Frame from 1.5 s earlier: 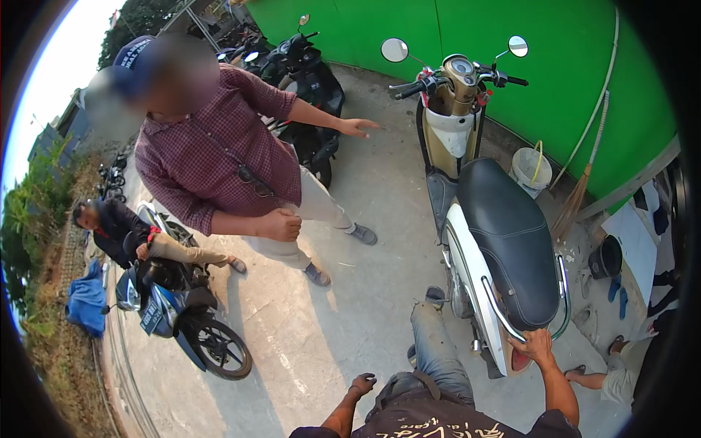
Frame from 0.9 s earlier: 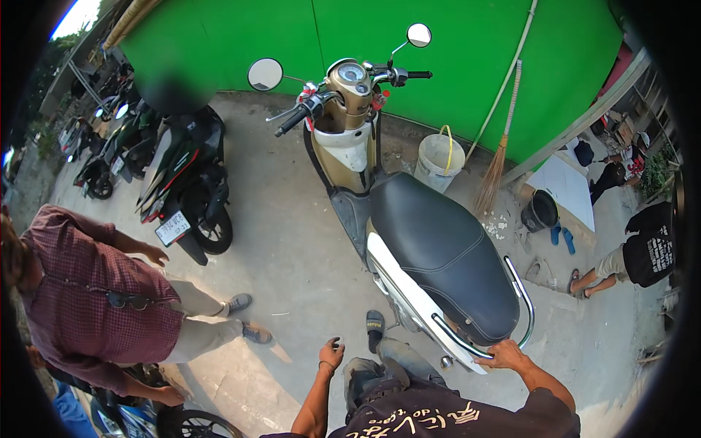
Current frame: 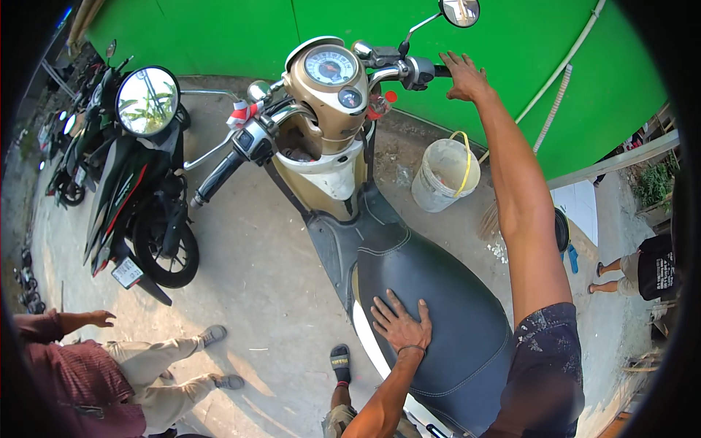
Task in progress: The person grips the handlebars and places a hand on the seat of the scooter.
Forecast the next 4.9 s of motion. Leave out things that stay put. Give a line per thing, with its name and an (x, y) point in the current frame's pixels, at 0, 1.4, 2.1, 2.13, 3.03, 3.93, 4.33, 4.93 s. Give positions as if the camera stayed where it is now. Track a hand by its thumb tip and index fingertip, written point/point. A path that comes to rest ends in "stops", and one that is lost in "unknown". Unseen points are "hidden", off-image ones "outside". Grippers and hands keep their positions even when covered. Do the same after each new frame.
gold and white scooter: (378, 241) (384, 259) (386, 258) (384, 258) (386, 255) (387, 253) (389, 262) (390, 257)
right hand: (452, 89)/(443, 55) (454, 148)/(461, 146) (462, 151)/(469, 147) (461, 155)/(468, 151) (454, 150)/(457, 142) (456, 153)/(458, 141) (462, 155)/(466, 140) (422, 159)/(443, 146)

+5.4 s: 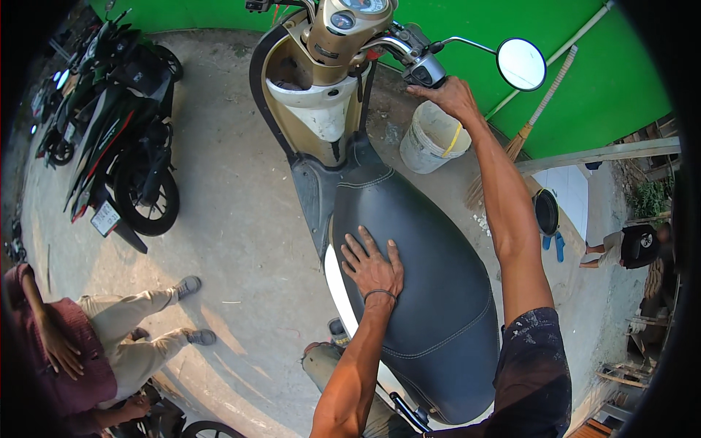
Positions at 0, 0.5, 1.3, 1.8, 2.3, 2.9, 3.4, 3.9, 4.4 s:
gold and white scooter: (370, 195) (368, 196) (364, 175) stops
right hand: (410, 93)/(443, 101) (411, 93)/(442, 77) (424, 79)/(439, 51) (431, 71)/(450, 55) (432, 72)/(457, 51) (433, 73)/(456, 54) (432, 71)/(454, 46) (433, 76)/(449, 54) (432, 77)/(446, 57)

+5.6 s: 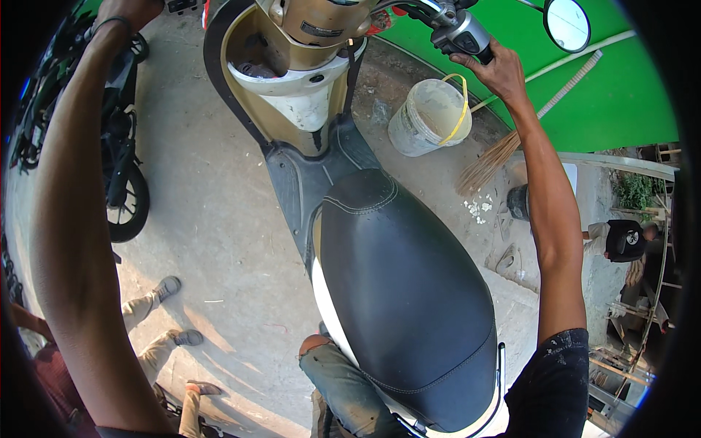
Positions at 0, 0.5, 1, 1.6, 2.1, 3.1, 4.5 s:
gold and white scooter: (359, 199) (361, 199) (362, 200) (356, 198) (352, 195) (339, 196) (402, 187)
left hand: (147, 4)/outside (152, 2)/outside (147, 8)/outside (153, 6)/outside outside (169, 5)/outside (133, 6)/(127, 7)
right hand: (452, 60)/(477, 40) (453, 62)/(473, 44) (456, 63)/(475, 45) (478, 58)/(481, 42) (481, 74)/(482, 51) (475, 70)/(479, 54) (458, 77)/(454, 53)

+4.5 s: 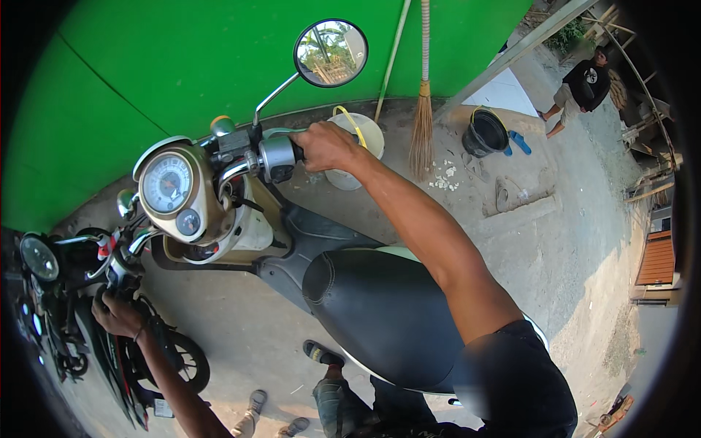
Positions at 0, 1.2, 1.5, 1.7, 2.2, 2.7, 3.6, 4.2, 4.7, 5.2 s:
gold and white scooter: (323, 279) (359, 260) (313, 301) (304, 305) (303, 306) (297, 306) (320, 282) (320, 281) (320, 284) (317, 291)
right hand: (309, 160)/(293, 143) (335, 84)/(337, 72) (328, 109)/(333, 98) (324, 119)/(319, 105) (318, 121)/(311, 102) (301, 150)/(288, 103) (298, 154)/(294, 140) (301, 153)/(294, 139) (309, 151)/(301, 136) (297, 181)/(285, 123)

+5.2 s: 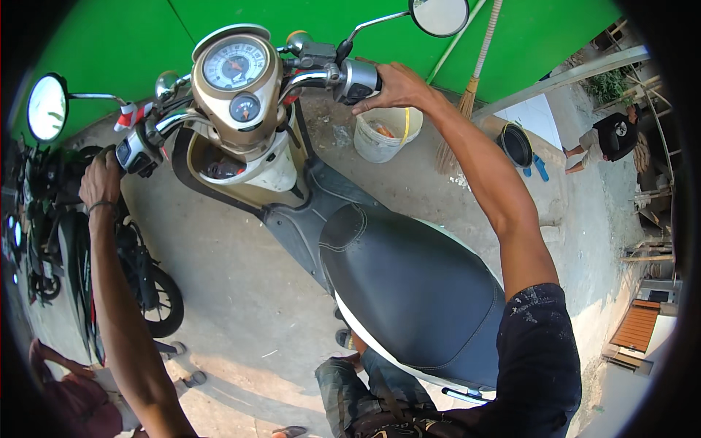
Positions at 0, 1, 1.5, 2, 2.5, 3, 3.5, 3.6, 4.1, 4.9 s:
gold and white scooter: (345, 232) (324, 247) (322, 247) (321, 246) (318, 246) (320, 245) (322, 244) (326, 241) stops
left hand: (105, 153)/(104, 150) (103, 142)/(104, 156) (102, 144)/(104, 159) (106, 144)/(107, 160) (106, 144)/(107, 161) (107, 145)/(107, 161) (112, 148)/(111, 163) (114, 147)/(112, 156) (110, 150)/(111, 152) (109, 152)/(109, 165)
right hand: (356, 114)/(358, 59) (366, 96)/(376, 63) (364, 96)/(380, 58) (368, 99)/(374, 75) (367, 100)/(369, 78) (366, 98)/(377, 64) (368, 103)/(371, 70) (372, 104)/(371, 64) (358, 111)/(372, 66) (357, 109)/(378, 61)

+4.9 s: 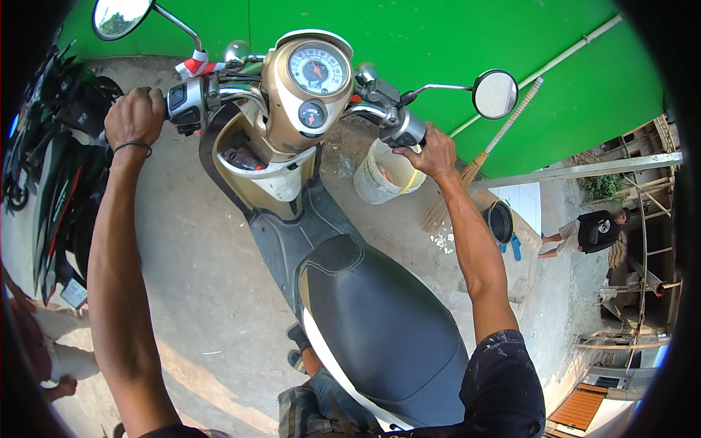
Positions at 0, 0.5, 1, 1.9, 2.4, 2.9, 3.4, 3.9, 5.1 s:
left hand: (153, 87)/(144, 100) (153, 87)/(143, 100) (153, 89)/(144, 97) (152, 89)/(145, 97) (153, 89)/(144, 99) (155, 85)/(155, 80) (156, 82)/(147, 93) (155, 83)/(144, 96) (157, 82)/(153, 88)
right hand: (392, 153)/(423, 118) (394, 154)/(417, 116) (396, 154)/(411, 120) (396, 153)/(412, 115) (395, 152)/(417, 115) (398, 161)/(407, 116) (396, 158)/(410, 113) (396, 154)/(417, 118) (399, 162)/(408, 111)

